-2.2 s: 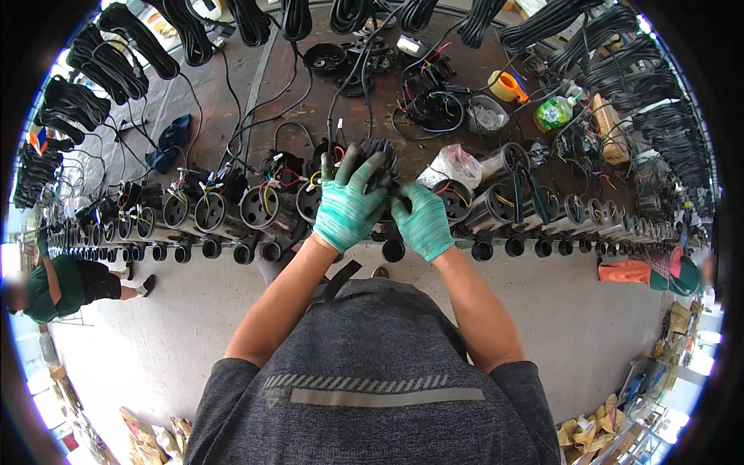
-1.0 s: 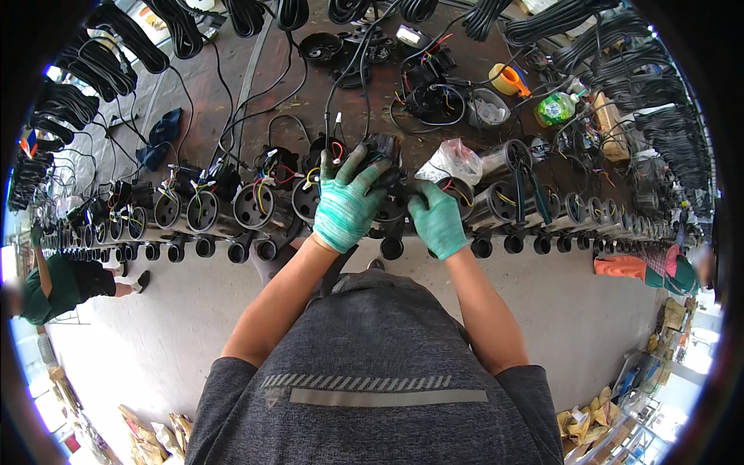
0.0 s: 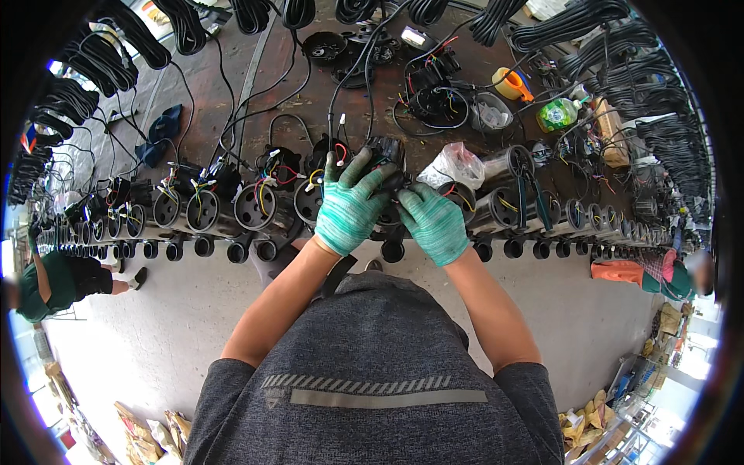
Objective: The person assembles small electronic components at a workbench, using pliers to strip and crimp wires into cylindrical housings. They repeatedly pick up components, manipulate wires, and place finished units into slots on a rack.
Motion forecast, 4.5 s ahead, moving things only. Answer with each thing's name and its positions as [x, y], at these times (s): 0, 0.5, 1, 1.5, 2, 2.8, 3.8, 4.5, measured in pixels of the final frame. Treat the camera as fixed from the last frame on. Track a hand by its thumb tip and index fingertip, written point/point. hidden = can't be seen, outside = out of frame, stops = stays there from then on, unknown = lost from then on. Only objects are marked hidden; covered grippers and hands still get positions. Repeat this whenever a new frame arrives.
crimping pliers with dark green handles: [528, 186] [528, 186] [528, 186] [528, 186] [528, 186] [528, 186] [404, 227] [395, 221]
left hand: [382, 201]/[393, 188] [378, 203]/[388, 190] [382, 204]/[389, 182] [380, 203]/[385, 185] [375, 206]/[380, 195] [375, 200]/[381, 193] [368, 201]/[378, 192] [372, 198]/[382, 184]
right hand: [404, 208]/[403, 196] [395, 206]/[394, 217] [454, 178]/[452, 171] [462, 154]/[460, 145] [408, 210]/[410, 200] [406, 200]/[415, 193] [407, 251]/[420, 208] [397, 243]/[407, 208]

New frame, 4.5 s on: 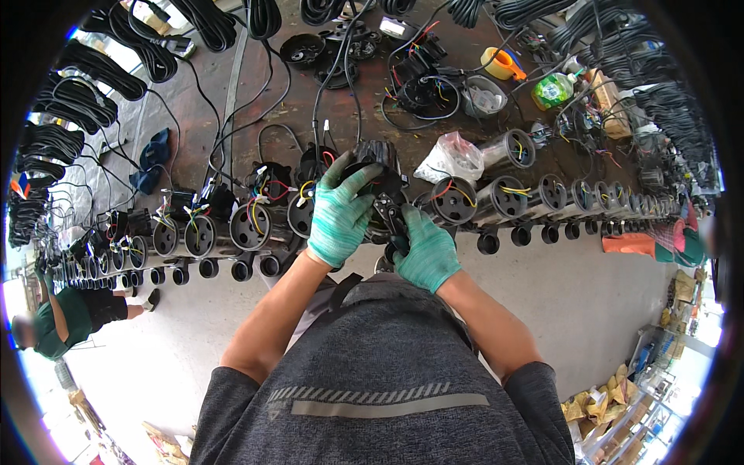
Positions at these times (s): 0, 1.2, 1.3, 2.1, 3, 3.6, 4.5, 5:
black round motor cap with wires: [373, 169] [359, 160] stops
black round motor cap with wires: [427, 95] [427, 95] [427, 95] [431, 94] [605, 34] [296, 237] [391, 268] [415, 270]
crimping pliers with dark green handles: [394, 224] [559, 183] [558, 184] stops
left hand: [368, 203]/[376, 188] [360, 186]/[366, 172] [358, 186]/[364, 172] [360, 188]/[360, 179] [361, 183]/[362, 168] [237, 275]/[233, 183] [410, 326]/[380, 207] [399, 337]/[444, 183]
right hand: [399, 246]/[406, 208] [550, 195]/[565, 170] [549, 195]/[563, 171] [450, 113]/[458, 96] [636, 79]/[589, 26] [389, 253]/[355, 241] [423, 270]/[421, 214] [414, 315]/[402, 270]

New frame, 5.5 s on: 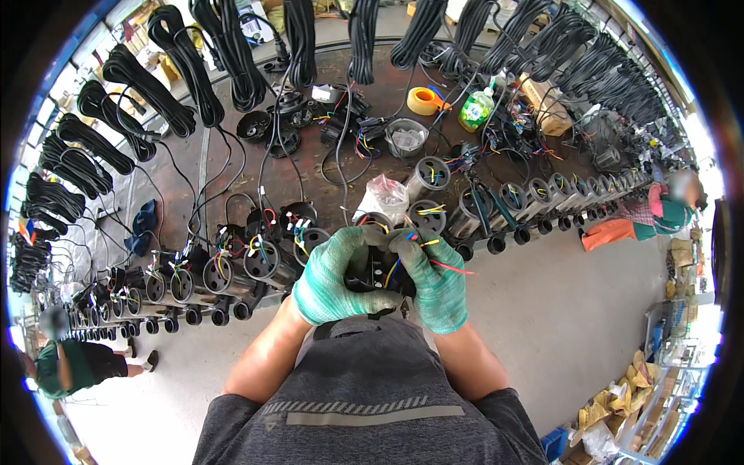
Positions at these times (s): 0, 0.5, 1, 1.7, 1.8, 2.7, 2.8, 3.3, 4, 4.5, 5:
black round motor cap with wires: [381, 270] [461, 279] [467, 278] [432, 280] [430, 277] [363, 225] [362, 224] [341, 227] [350, 227] stops
left hand: [394, 308]/[376, 255] [470, 308]/[455, 288] [472, 307]/[454, 284] [442, 296]/[415, 277] [440, 290]/[412, 273] [383, 245]/[377, 234] [380, 238]/[377, 224] [352, 229]/[348, 218] [364, 236]/[363, 221] [364, 241]/[365, 226] [367, 243]/[367, 232]
right hand: [403, 246]/[391, 235] [578, 226]/[563, 217] [523, 257]/[523, 233] [569, 216]/[566, 204] [545, 229]/[543, 218] [386, 250]/[382, 230] [382, 249]/[380, 233] [381, 238]/[375, 223] [369, 202]/[369, 193] [381, 247]/[378, 236] [405, 227]/[403, 214]

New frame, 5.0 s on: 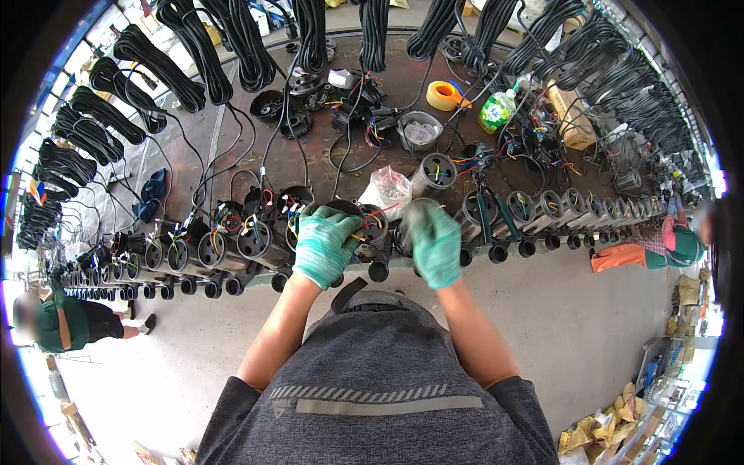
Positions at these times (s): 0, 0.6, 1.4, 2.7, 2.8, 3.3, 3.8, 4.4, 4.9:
right hand: [396, 222]/[396, 209] [392, 232]/[393, 226] [383, 238]/[382, 229] [384, 243]/[377, 229] [384, 245]/[379, 231] [393, 233]/[388, 220] [390, 236]/[385, 238] [381, 237]/[380, 234] [384, 212]/[384, 212]

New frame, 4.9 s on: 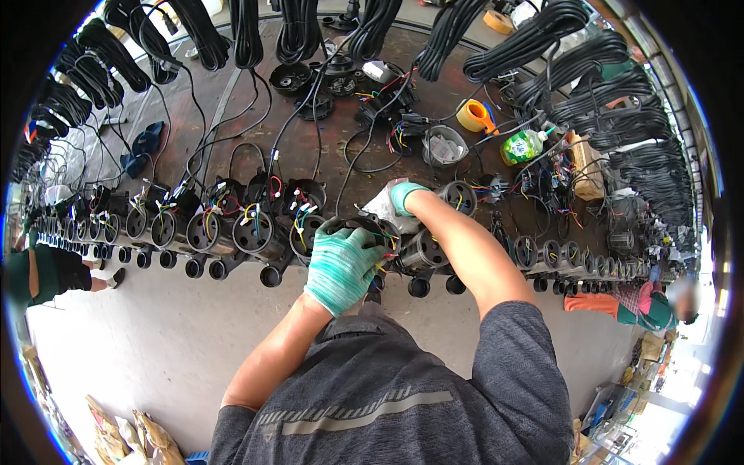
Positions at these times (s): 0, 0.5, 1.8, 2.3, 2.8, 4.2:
crimping pliers with dark green handles: [503, 248] [503, 248] [503, 248] [503, 245] [407, 278] [482, 223]
left hand: [376, 265]/[382, 252] [379, 258]/[384, 248] [373, 259]/[380, 247] [371, 254]/[378, 243] [371, 253]/[378, 243] [365, 236]/[367, 224]
right hand: [393, 222]/[392, 221] [403, 191]/[410, 186] [422, 247]/[429, 234] [487, 266]/[519, 232] [398, 295]/[411, 254] [472, 238]/[490, 208]

